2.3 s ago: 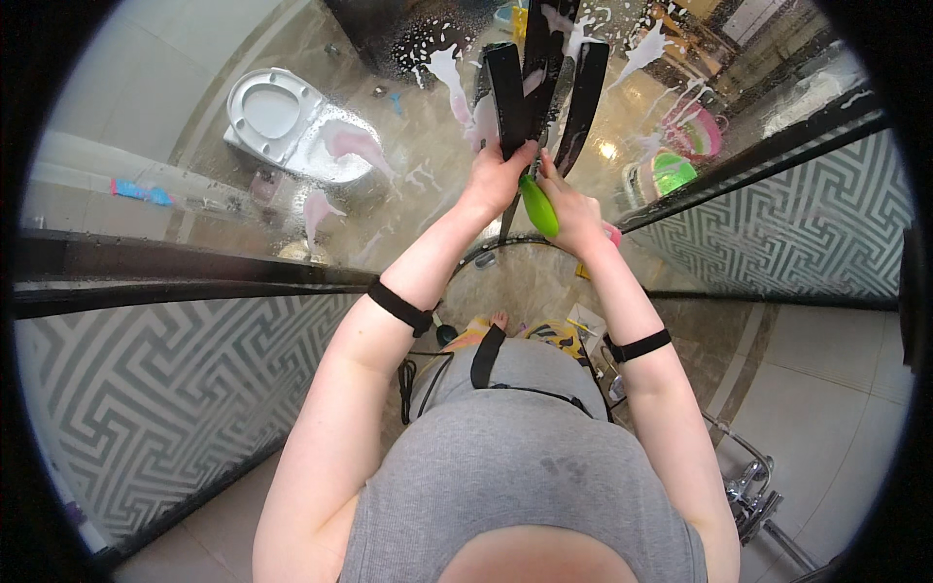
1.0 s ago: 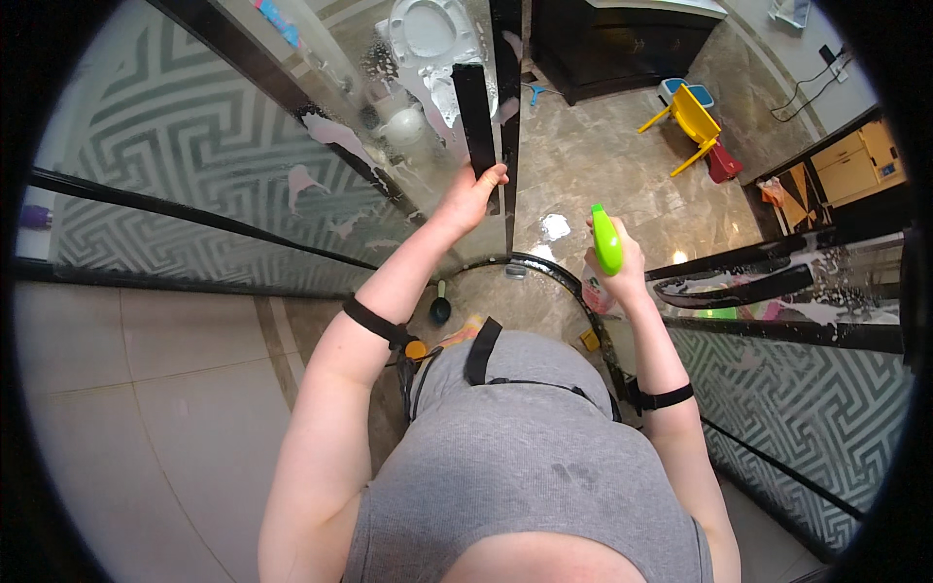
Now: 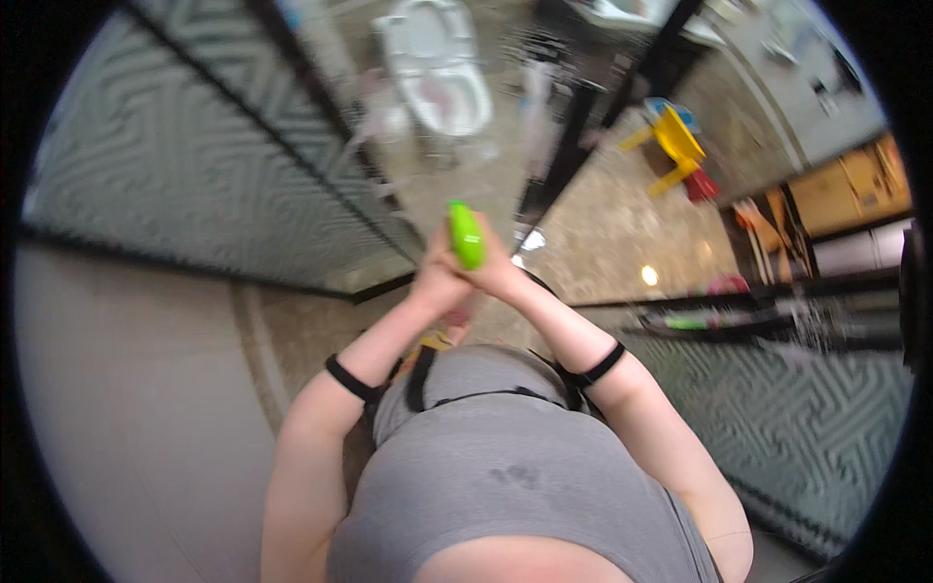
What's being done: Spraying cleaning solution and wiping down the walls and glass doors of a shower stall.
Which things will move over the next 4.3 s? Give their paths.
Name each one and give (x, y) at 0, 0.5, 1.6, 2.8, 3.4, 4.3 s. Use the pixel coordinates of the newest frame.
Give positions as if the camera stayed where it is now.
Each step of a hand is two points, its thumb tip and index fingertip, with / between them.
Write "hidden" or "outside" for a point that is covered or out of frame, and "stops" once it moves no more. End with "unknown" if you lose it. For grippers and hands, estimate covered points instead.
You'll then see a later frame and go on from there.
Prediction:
spray bottle with green trigger head: (465, 265) (444, 247) (396, 287) (432, 285) (340, 329) (336, 357)
curved sliding glass door with black handle: (736, 357) (751, 378) (712, 369) stops
left hand: (481, 267)/(461, 223) (457, 228)/(453, 203) (408, 291)/(409, 274) (451, 286)/(454, 275) (347, 308)/(342, 295) (337, 335)/(330, 325)
right hand: (443, 262)/(457, 218) (634, 297)/(656, 277) (587, 247)/(601, 217) (584, 264)/(592, 236) (527, 265)/(525, 242) (563, 230)/(575, 223)

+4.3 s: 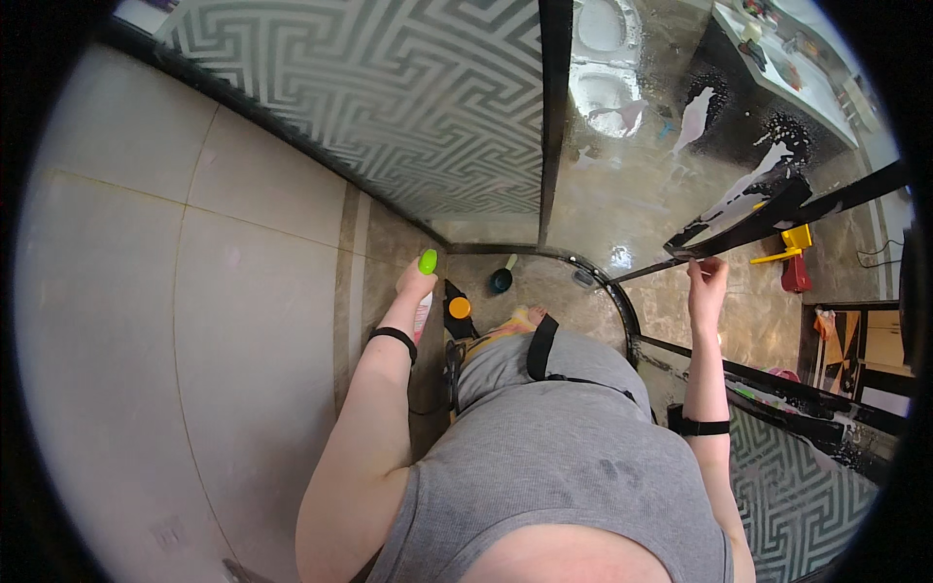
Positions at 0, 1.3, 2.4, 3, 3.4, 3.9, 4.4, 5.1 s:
spray bottle with green trigger head: (423, 294) (424, 147) (371, 210) (312, 181) (384, 210) (452, 131) (469, 226) (408, 202)
left hand: (433, 274)/(428, 262) (469, 82)/(452, 71) (358, 156)/(356, 162) (288, 129)/(290, 137) (381, 155)/(373, 161) (471, 67)/(458, 63) (501, 183)/(486, 175) (405, 160)/(394, 154)
right hand: (689, 260)/(699, 259) (607, 249)/(608, 237) (674, 246)/(681, 233) (680, 253)/(687, 242) (686, 260)/(692, 252) (678, 260)/(685, 249) (678, 271)/(684, 261) (665, 273)/(671, 260)

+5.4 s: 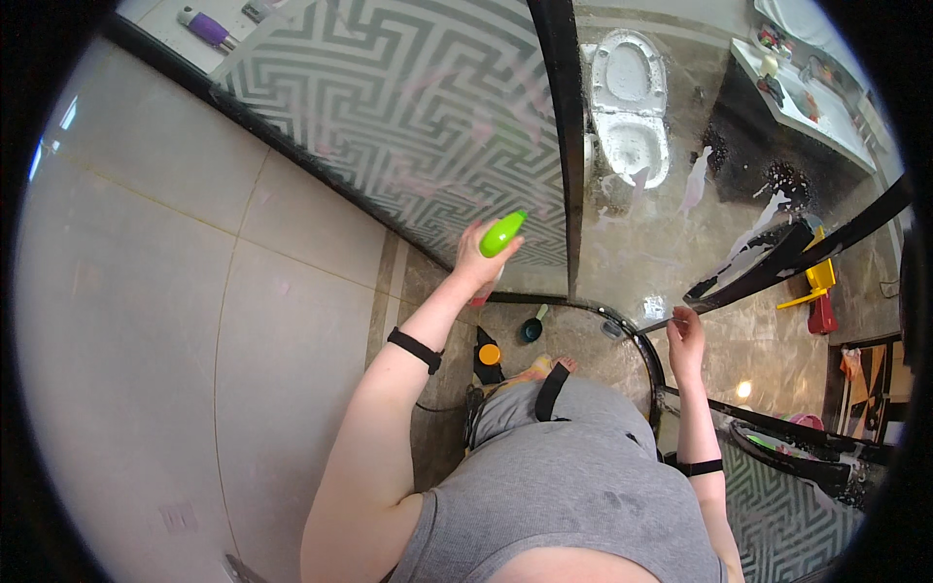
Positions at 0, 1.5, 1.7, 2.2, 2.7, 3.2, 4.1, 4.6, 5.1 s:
spray bottle with green trigger head: (490, 262) (435, 339) (423, 318) (385, 295) (444, 273) (467, 307) (524, 330) (510, 386) (489, 421)
left hand: (515, 239)/(507, 225) (443, 298)/(433, 306) (421, 286)/(411, 297) (370, 262)/(370, 268) (442, 251)/(410, 243) (431, 323)/(418, 312) (466, 451)/(469, 458) (456, 471)/(461, 478) (453, 504)/(458, 508)
right hand: (672, 325)/(677, 312) (651, 321)/(653, 309) (650, 319)/(652, 308) (617, 307)/(617, 295) (449, 293)/(434, 246) (450, 305)/(437, 291) (494, 336)/(488, 316) (507, 407)/(484, 403) (485, 438)/(468, 436)

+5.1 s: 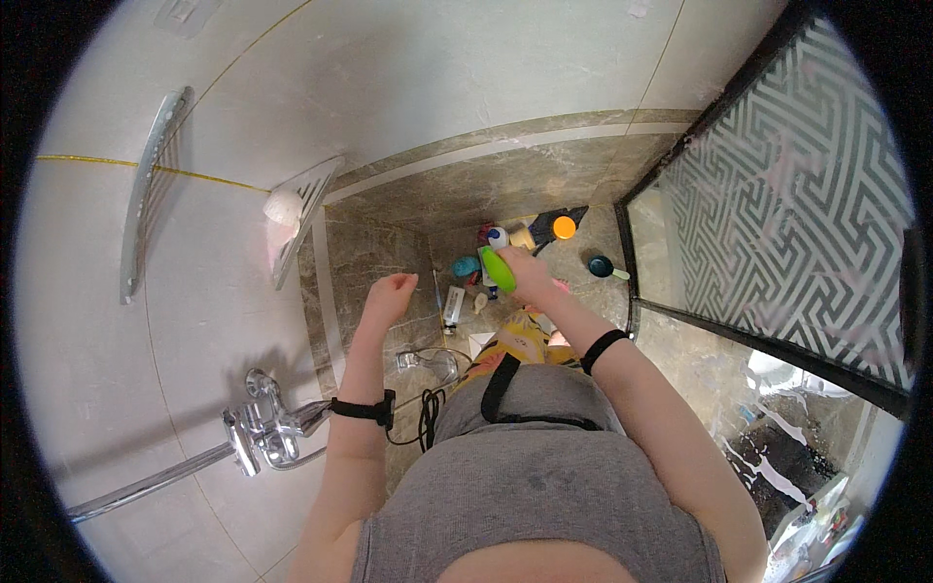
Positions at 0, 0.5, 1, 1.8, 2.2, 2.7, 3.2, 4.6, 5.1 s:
spray bottle with green trigger head: (522, 277) (627, 280) (639, 288) (612, 311) (581, 301) (547, 282) (464, 231) (434, 375) (440, 397)
left hand: (413, 276)/(407, 280) (438, 263)/(433, 263) (457, 261)/(450, 254) (455, 277)/(450, 266) (450, 282)/(445, 274) (422, 247)/(420, 243) (371, 277)/(371, 273) (452, 438)/(453, 439) (473, 471)/(475, 468)
right hand: (500, 278)/(497, 258) (621, 251)/(637, 243) (642, 260)/(658, 253) (599, 291)/(610, 271) (564, 292)/(573, 274) (534, 280)/(531, 259) (449, 237)/(442, 215) (434, 388)/(420, 389) (442, 412)/(423, 412)

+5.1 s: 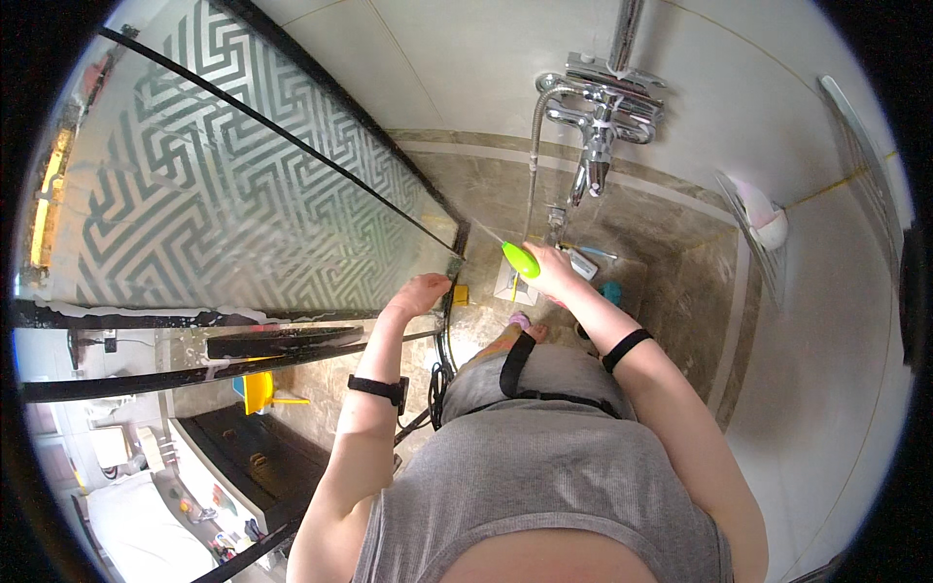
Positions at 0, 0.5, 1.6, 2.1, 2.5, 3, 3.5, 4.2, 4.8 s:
spray bottle with green trigger head: (536, 274) (535, 277) (537, 286) (525, 282) (517, 297) (491, 293) (487, 307) (489, 283) (493, 274)
curved sliding glass door with black handle: (241, 255) (241, 255) (252, 276) (257, 306) (277, 338) (306, 381) (328, 406) (335, 399) (335, 399)
left hand: (449, 284)/(446, 280) (442, 280)/(440, 277) (396, 305)/(386, 301) (375, 338)/(370, 337) (363, 357)/(360, 358) (369, 394)/(368, 394) (410, 393)/(397, 387) (440, 405)/(425, 406) (430, 404)/(402, 411)
right hand: (521, 271)/(525, 247) (519, 276)/(517, 253) (511, 277)/(513, 252) (502, 268)/(505, 255) (493, 283)/(496, 268) (476, 270)/(479, 267) (472, 279)/(477, 276) (481, 255)/(487, 253) (485, 245)/(492, 243)

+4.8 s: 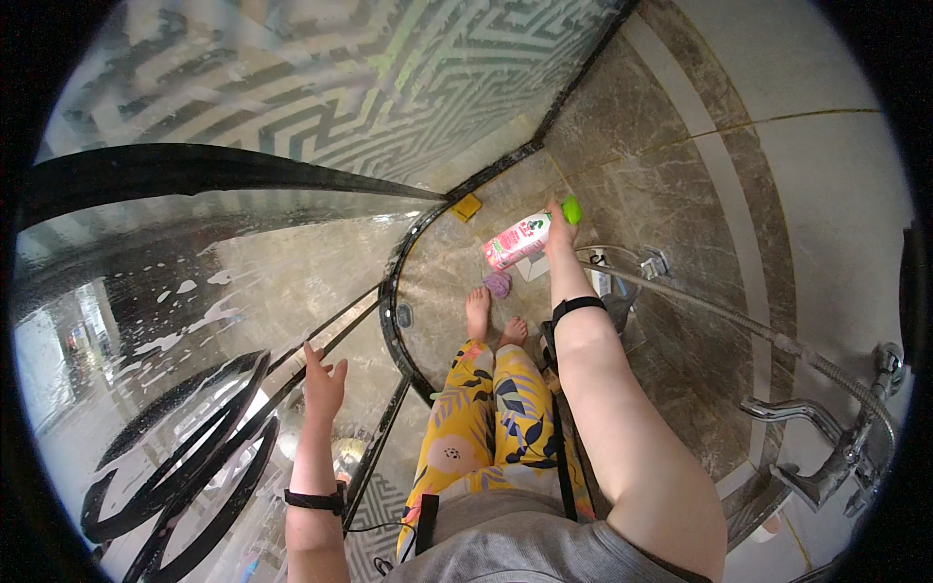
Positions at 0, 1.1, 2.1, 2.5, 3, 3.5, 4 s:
spray bottle with green trigger head: (526, 236) (502, 286) (460, 339) (453, 337) (435, 355) (417, 424) (421, 420)
curved sliding glass door with black handle: (265, 525) (265, 525) (245, 548) (239, 546) (247, 540) (259, 551) (259, 551)
curved sliding glass door with black handle: (226, 291) (193, 293) (269, 198) stops
left hand: (345, 363)/(307, 343) (276, 377)/(243, 381) (287, 437)/(269, 431) (295, 434)/(269, 429) (301, 443)/(277, 428) (373, 513)/(365, 500) (431, 522)/(428, 513)
right hand: (549, 200)/(555, 201) (503, 236)/(510, 236) (429, 334)/(421, 302) (420, 332)/(410, 303) (409, 359)/(395, 335) (412, 436)/(402, 427) (427, 446)/(419, 440)

